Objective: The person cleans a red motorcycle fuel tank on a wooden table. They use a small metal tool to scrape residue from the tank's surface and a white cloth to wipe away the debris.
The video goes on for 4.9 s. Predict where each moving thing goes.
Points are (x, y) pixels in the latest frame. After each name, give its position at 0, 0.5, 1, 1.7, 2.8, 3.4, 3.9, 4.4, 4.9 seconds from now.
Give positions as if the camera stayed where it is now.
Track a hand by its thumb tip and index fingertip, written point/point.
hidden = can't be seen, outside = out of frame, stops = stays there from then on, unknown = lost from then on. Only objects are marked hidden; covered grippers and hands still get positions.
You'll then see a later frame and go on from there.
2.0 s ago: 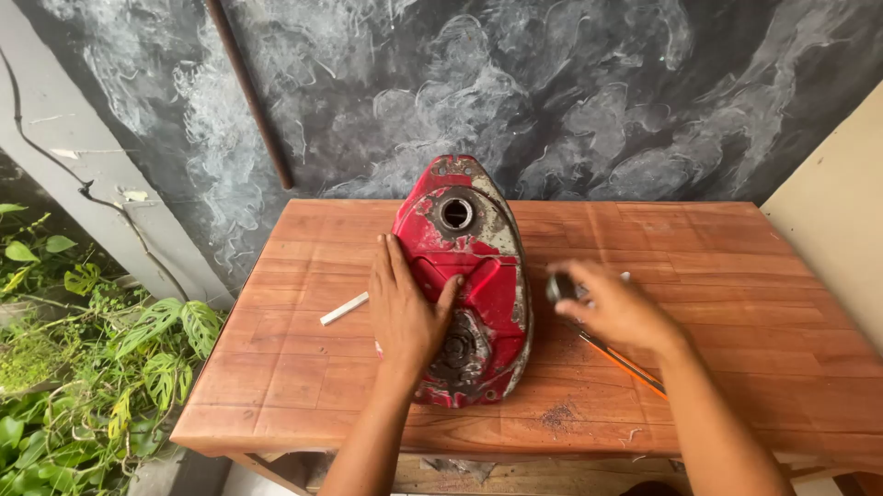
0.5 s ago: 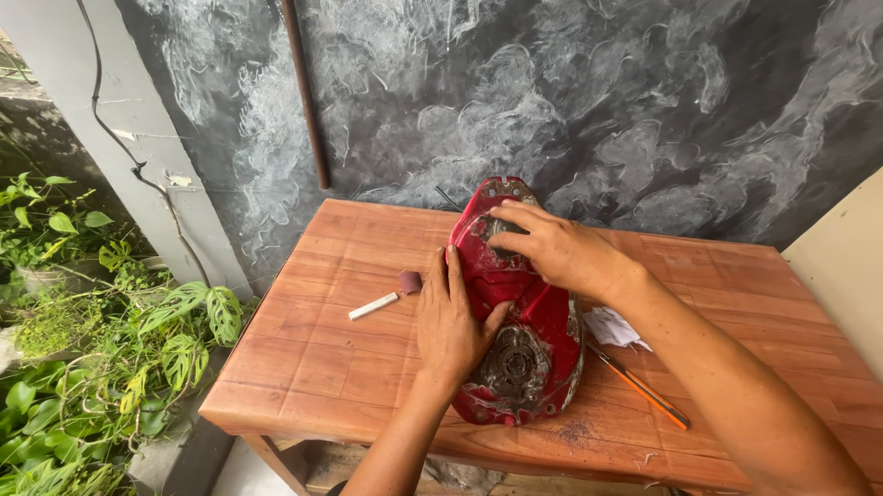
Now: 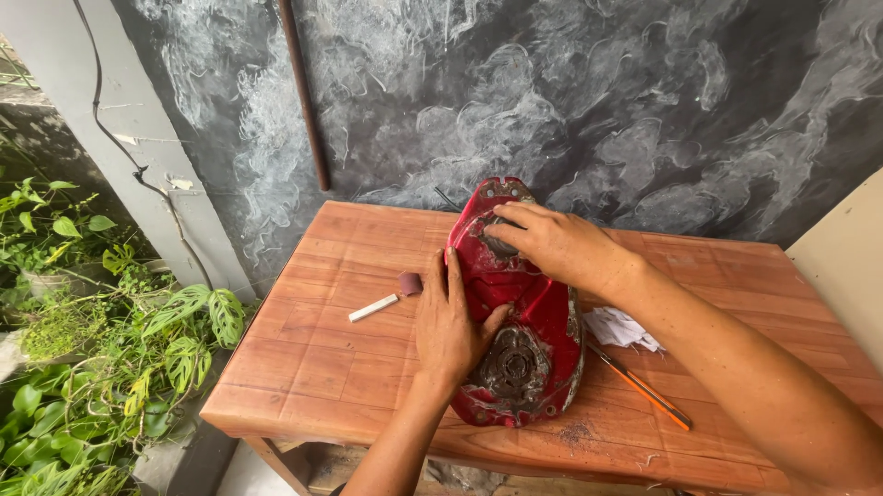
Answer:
round metal fuel cap: (504, 237) (505, 234) (502, 234) (503, 234) (505, 236) (530, 239) stops
orange utility knife: (642, 387) (642, 387) (642, 387) (642, 387) (642, 387) (642, 387) (617, 365) (641, 261) (630, 251)
left hand: (510, 310)/(449, 246) (507, 310)/(451, 247) (505, 309)/(455, 248) (523, 328)/(469, 253) (516, 326)/(466, 254) (503, 323)/(474, 250) (522, 308)/(473, 244) (558, 266)/(506, 185) (558, 252)/(516, 180)
right hand: (522, 248)/(498, 233) (519, 254)/(489, 232) (496, 257)/(482, 214) (493, 261)/(491, 223) (489, 240)/(495, 214) (604, 264)/(605, 263) (609, 374)/(602, 359) (620, 257)/(608, 246) (569, 219)/(570, 215)

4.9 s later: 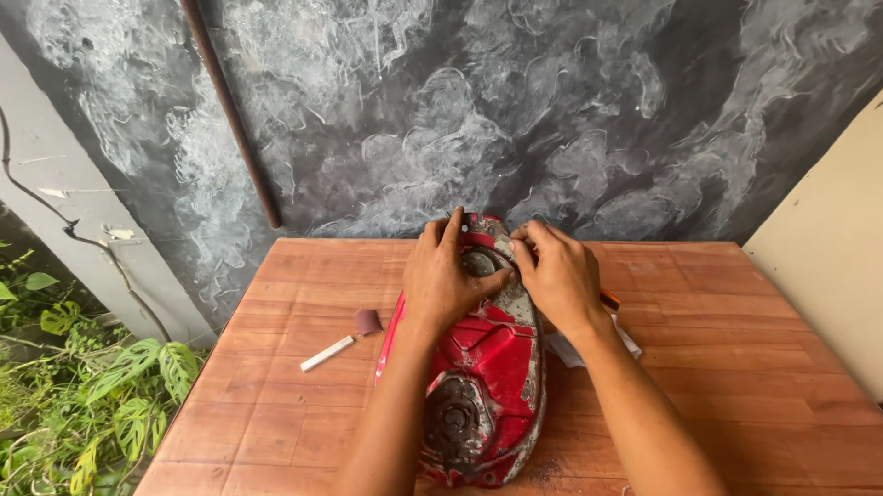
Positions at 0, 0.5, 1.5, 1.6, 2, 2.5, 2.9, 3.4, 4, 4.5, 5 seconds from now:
orange utility knife: (573, 280) (565, 273) (566, 259) (564, 269) (563, 259) (558, 274) (560, 270) (566, 261) (562, 264) (555, 249) (560, 237)
left hand: (508, 281)/(459, 209) (496, 296)/(457, 216) (497, 295)/(454, 216) (496, 295)/(453, 215) (497, 295)/(454, 214) (494, 296)/(453, 217) (494, 296)/(453, 216) (495, 297)/(455, 216) (497, 299)/(448, 216) (503, 296)/(436, 229) (504, 298)/(445, 230)
right hand: (516, 245)/(516, 241) (508, 244)/(507, 247) (508, 249)/(517, 256) (509, 243)/(509, 249) (504, 249)/(506, 254) (505, 247)/(506, 247) (510, 244)/(507, 244) (507, 247)/(509, 251) (502, 246)/(501, 249) (512, 260)/(490, 248) (520, 260)/(496, 243)

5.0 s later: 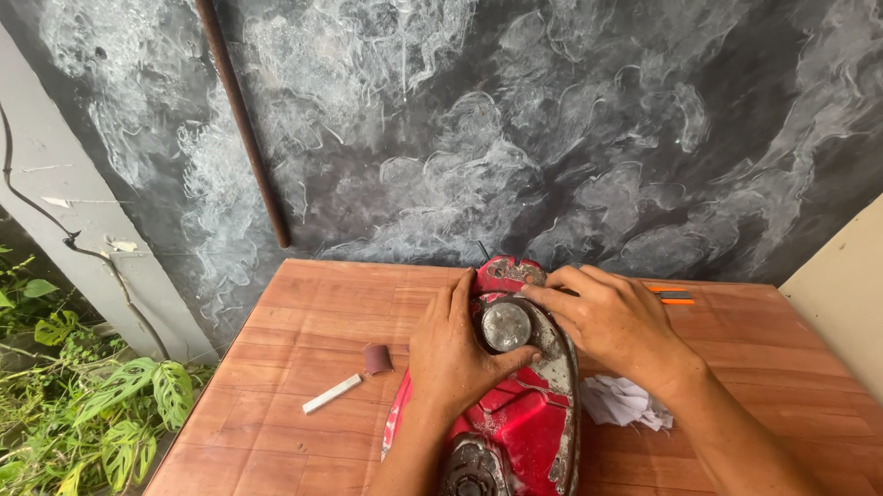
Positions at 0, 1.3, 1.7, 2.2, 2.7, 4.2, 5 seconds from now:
orange utility knife: (607, 295) (598, 278) (603, 276) (593, 272) (583, 283) (588, 263) (574, 268)
right hand: (553, 310)/(527, 290) (545, 304)/(518, 291) (545, 296)/(539, 300) (532, 296)/(526, 298) (526, 301)/(511, 297) (532, 284)/(529, 292) (520, 294)/(514, 296)

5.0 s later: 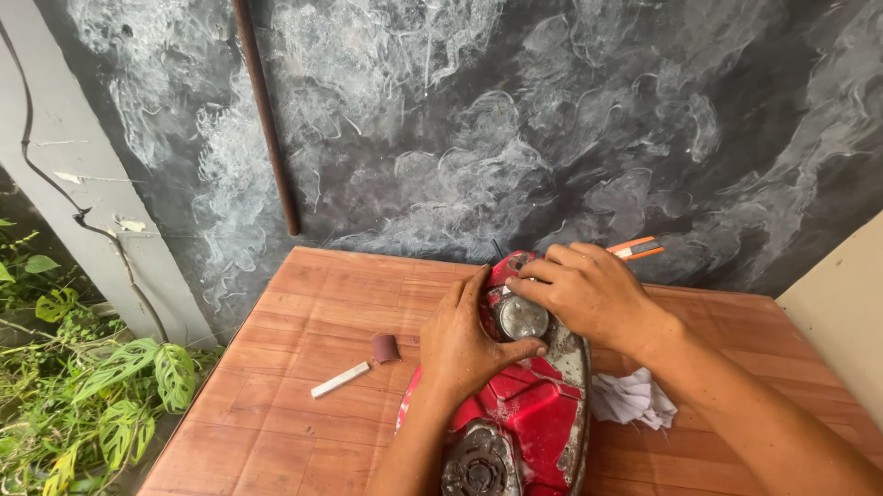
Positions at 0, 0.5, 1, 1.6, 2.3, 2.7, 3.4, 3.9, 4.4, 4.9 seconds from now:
red motorcycle fuel tank: (506, 387) (508, 389) (507, 388) (505, 390) (505, 394) (505, 393) (496, 405) (491, 409) (445, 400) (450, 383)
round metal fuel cap: (523, 317) (523, 317) (523, 317) (523, 317) (523, 317) (523, 317) (535, 328) (566, 336) (557, 387) (550, 371)
orange utility knife: (586, 266) (589, 271) (588, 266) (582, 266) (607, 268) (623, 327) (656, 348) (685, 387) (650, 450) (657, 403)
left hand: (537, 351)/(484, 270) (541, 353)/(489, 270) (537, 349)/(486, 269) (537, 349)/(487, 270) (542, 352)/(488, 268) (540, 351)/(486, 267) (561, 364)/(522, 271) (589, 363)/(580, 278) (555, 423)/(589, 336) (554, 403)/(579, 336)
right hand: (533, 288)/(527, 291) (531, 289)/(528, 292) (531, 287)/(525, 289) (529, 285)/(520, 290) (546, 267)/(533, 266) (574, 285)/(571, 278) (601, 320)/(601, 322) (621, 340)/(622, 335) (599, 416)/(598, 393) (617, 383)/(606, 381)

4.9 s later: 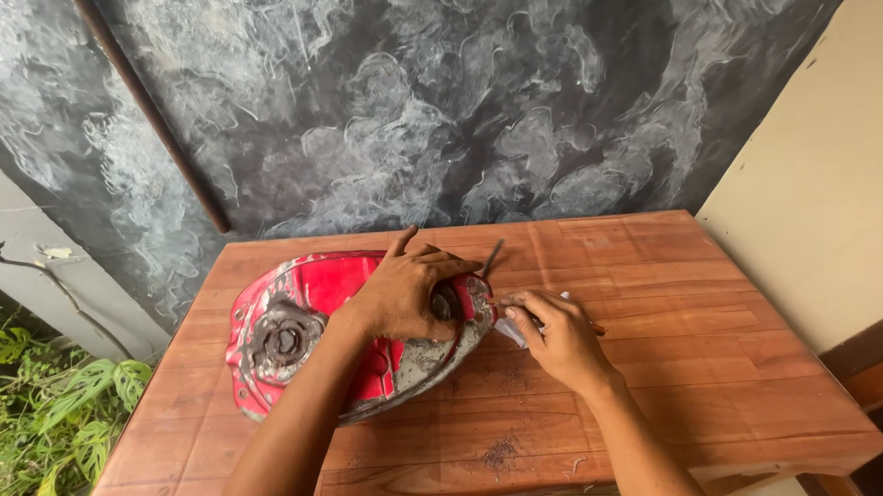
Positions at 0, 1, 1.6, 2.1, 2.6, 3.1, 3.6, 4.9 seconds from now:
red motorcycle fuel tank: (359, 332) (373, 324) stops
round metal fuel cap: (441, 304) (440, 352) stops
orange utility knife: (549, 316) (563, 324) (581, 331) (575, 326) (564, 326) (560, 328) (568, 322) (566, 372)
left hand: (455, 333)/(476, 270) (465, 324)/(479, 303) (466, 332)/(478, 311) (466, 333)/(477, 312) (466, 334)/(477, 315) (466, 333)/(477, 313) (468, 337)/(477, 317) (463, 328)/(480, 308)
right hand: (513, 306)/(506, 306) (511, 316)/(506, 316) (523, 340)/(519, 346) (516, 337)/(526, 346) (508, 331)/(511, 348) (511, 330)/(509, 341) (512, 325)/(518, 341) (519, 354)/(512, 349)

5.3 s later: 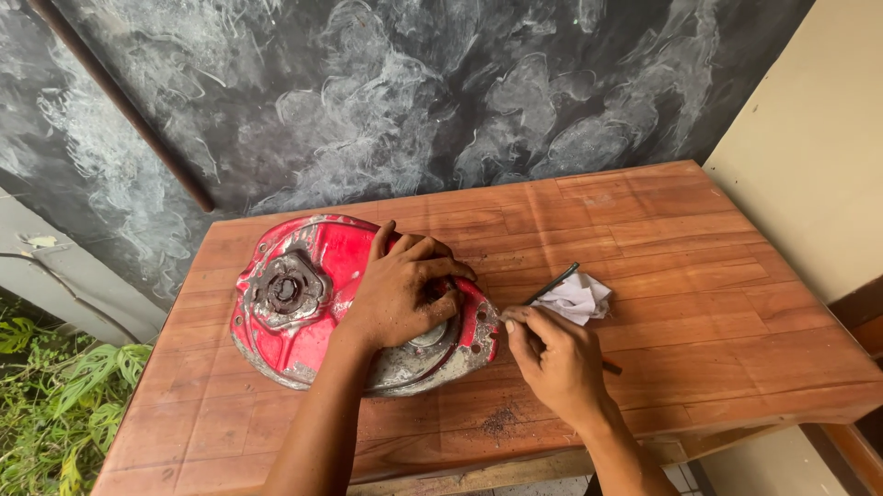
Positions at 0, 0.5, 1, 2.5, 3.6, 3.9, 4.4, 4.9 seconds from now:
orange utility knife: (560, 343) (574, 343) (578, 307) (576, 292) (581, 308) (575, 298) (585, 312) (583, 312)
left hand: (455, 303)/(472, 279) (454, 300)/(470, 275) (457, 295)/(467, 274) (457, 289)/(468, 268) (456, 282)/(470, 264) (496, 367)/(483, 275) stops
right hand: (513, 323)/(505, 316) (511, 323)/(508, 326) (508, 298)/(517, 308) (508, 297)/(490, 284) (512, 310)/(509, 314) (509, 297)/(506, 301) (511, 316)/(517, 320) (508, 315)/(515, 320)

